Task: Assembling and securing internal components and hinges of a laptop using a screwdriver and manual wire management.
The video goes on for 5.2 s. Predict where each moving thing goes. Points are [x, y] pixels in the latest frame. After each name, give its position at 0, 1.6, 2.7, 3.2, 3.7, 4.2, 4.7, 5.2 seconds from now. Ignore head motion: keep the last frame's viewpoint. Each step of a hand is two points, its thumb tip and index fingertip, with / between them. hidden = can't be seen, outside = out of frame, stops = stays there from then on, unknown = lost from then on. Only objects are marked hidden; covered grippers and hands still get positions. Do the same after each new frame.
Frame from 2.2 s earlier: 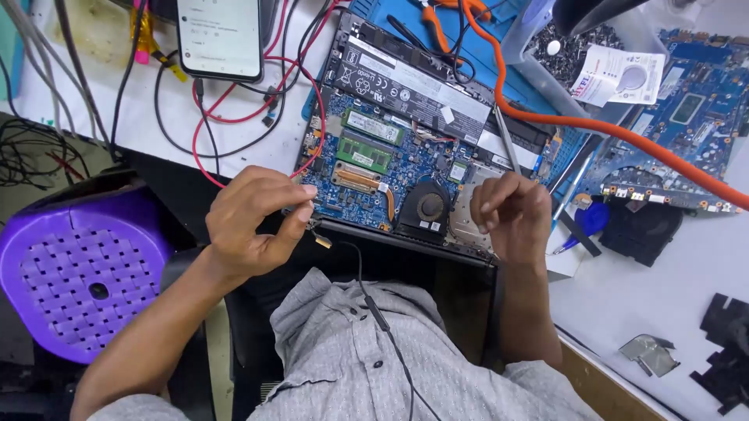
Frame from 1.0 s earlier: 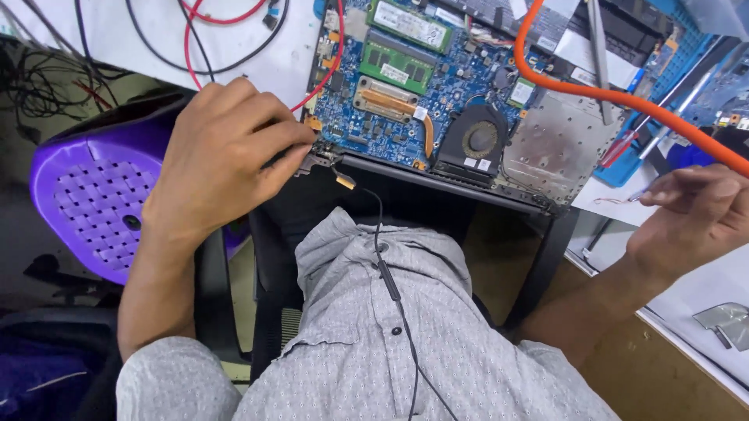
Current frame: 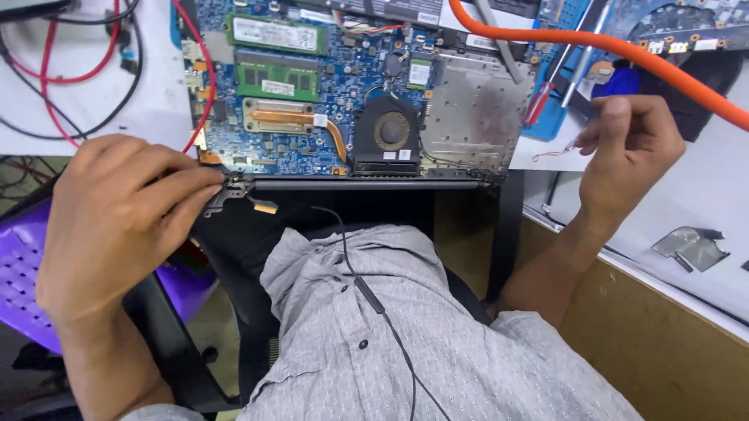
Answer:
red-handled screwdriver: [540, 104] [617, 287] [369, 328] [288, 404] [232, 393] [176, 382] [183, 351] [141, 352]
left hand: [218, 188]/[215, 181] [210, 165]/[209, 157] [228, 166]/[221, 164] [227, 162]/[222, 159] [202, 170]/[197, 158] [143, 300]/[187, 269] [148, 276]/[173, 270] [123, 325]/[180, 290]
right hand: [621, 93]/[599, 109] [665, 314]/[652, 314] [341, 420]/[304, 320] outside/[234, 407] outside outside/[169, 408] outside/[80, 386] outside

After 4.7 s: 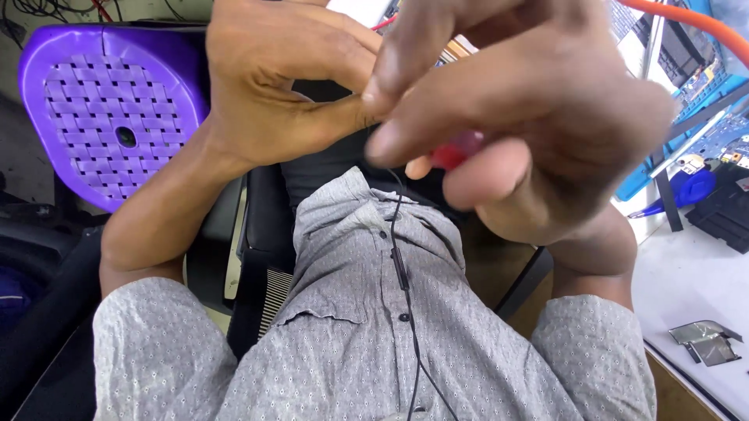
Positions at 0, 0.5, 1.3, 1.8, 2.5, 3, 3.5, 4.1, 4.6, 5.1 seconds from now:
red-handled screwdriver: [454, 150] [427, 130] [445, 110] [463, 87] [476, 121] [472, 107] [571, 112] [731, 280] [667, 218] [485, 125]
left hand: [400, 88]/[392, 105] [387, 109]/[383, 127] [372, 67]/[362, 125] [395, 77]/[379, 110] [424, 111]/[399, 119] [415, 116]/[401, 113] [360, 66]/[369, 50] [363, 74]/[353, 71] [355, 49]/[351, 55] [334, 100]/[332, 111]
right hand: [478, 183]/[384, 122] [442, 258]/[441, 124] [495, 271]/[427, 29] [367, 224]/[381, 50] [520, 113]/[415, 85] [475, 51]/[440, 43] [550, 106]/[492, 78] outside/[712, 227] [724, 225]/[663, 200] [436, 118]/[445, 113]

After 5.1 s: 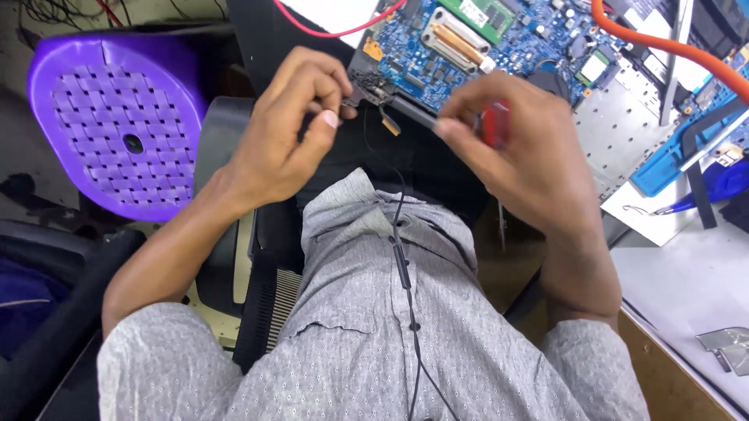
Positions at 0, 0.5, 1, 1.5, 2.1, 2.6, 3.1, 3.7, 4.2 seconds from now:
red-handled screwdriver: [495, 126] [395, 79] [361, 98] [378, 93] [376, 113] [354, 122] [371, 94] [376, 112] [385, 100]
left hand: [330, 107]/[328, 118] [318, 99]/[317, 103] [310, 89]/[308, 95] [299, 80]/[296, 86] [290, 69]/[291, 75] [284, 57]/[290, 69] [285, 55]/[293, 67] [290, 60]/[296, 72] [283, 51]/[285, 66]
right hand: [442, 120]/[451, 114] [383, 83]/[388, 75] [387, 82]/[393, 80] [379, 98]/[395, 79] [402, 63]/[405, 82] [381, 60]/[398, 91] [394, 52]/[395, 69] [397, 65]/[399, 79] [400, 83]/[405, 81]

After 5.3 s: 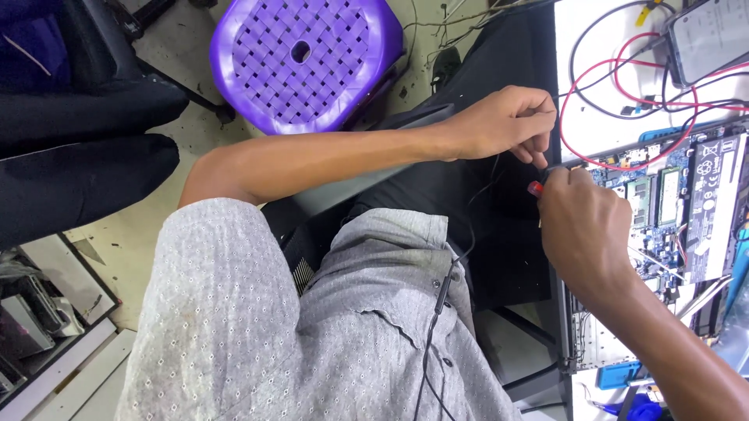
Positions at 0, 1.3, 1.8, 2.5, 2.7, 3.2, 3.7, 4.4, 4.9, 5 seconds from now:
red-handled screwdriver: [537, 188] [515, 180] [504, 177] [582, 179] [607, 198] [585, 237] [587, 236] [663, 303] [624, 261] [622, 261]
left hand: [550, 122]/[536, 137] [545, 123]/[543, 131] [543, 119]/[540, 129] [547, 114]/[544, 129] [558, 114]/[555, 126] [558, 126]/[560, 131] [553, 139]/[553, 141] [583, 169]/[564, 175] [590, 222]/[587, 224] [593, 222]/[592, 227]
right hand: [556, 199]/[564, 206] [552, 176]/[550, 193] [548, 186]/[534, 201] [579, 179]/[593, 178] [620, 183]/[633, 196] [609, 207]/[605, 214] [621, 226]/[602, 170] [612, 277]/[591, 259] [588, 235]/[574, 229] [589, 239]/[577, 231]

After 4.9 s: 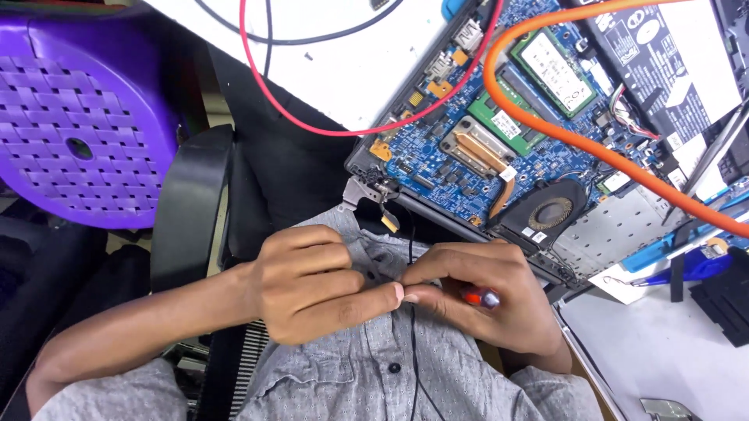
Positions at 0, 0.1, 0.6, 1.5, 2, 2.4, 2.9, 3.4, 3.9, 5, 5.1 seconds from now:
red-handled screwdriver: [477, 297] [478, 292] [562, 385] outside [591, 407] [557, 352] [446, 277] [440, 264] [462, 260] [415, 271] [413, 270]
metal laptop hinge bracket: [359, 191] [359, 191] [355, 190] [347, 195] [352, 195] [353, 196] [364, 202] [360, 198] [370, 176] hidden hidden
black display cable with gold connector: [390, 221] [390, 221] [390, 221] [390, 221] [390, 221] [390, 221] [390, 221] [392, 226] [396, 211] [380, 209] [379, 210]
left hand: [394, 291]/[397, 288] [398, 290]/[406, 288] [348, 217]/[347, 188] [339, 200]/[341, 190] [340, 203]/[340, 189] [346, 185]/[350, 178] [355, 207]/[356, 193] [361, 205]/[354, 181] [378, 180]/[366, 169] [381, 163]/[355, 167] [381, 163]/[355, 163]
right hand: [408, 299]/[399, 286] [414, 299]/[405, 284] outside outside outside/[493, 384] [498, 366]/[493, 339] [393, 266]/[400, 228] [396, 241]/[405, 234] [404, 228]/[419, 209] [388, 214]/[382, 181] [387, 214]/[381, 181]

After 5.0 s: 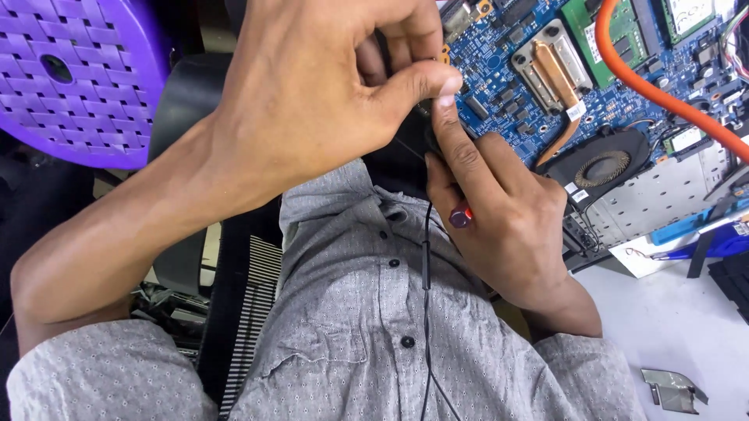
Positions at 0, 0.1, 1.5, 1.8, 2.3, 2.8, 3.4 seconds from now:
red-handled screwdriver: [461, 216] [458, 215] [495, 211] [514, 196] [510, 195] [512, 196] [598, 258]
left hand: [455, 75]/[428, 72] [454, 75]/[427, 69] [424, 85]/[422, 38] [419, 88]/[418, 42] [424, 84]/[416, 37] [426, 85]/[420, 38] [420, 102]/[443, 5]
right hand: [435, 149]/[440, 106] [434, 149]/[439, 105] [439, 165]/[454, 93] [450, 162]/[455, 92] [444, 165]/[452, 95] [445, 170]/[455, 97] [512, 241]/[526, 148]

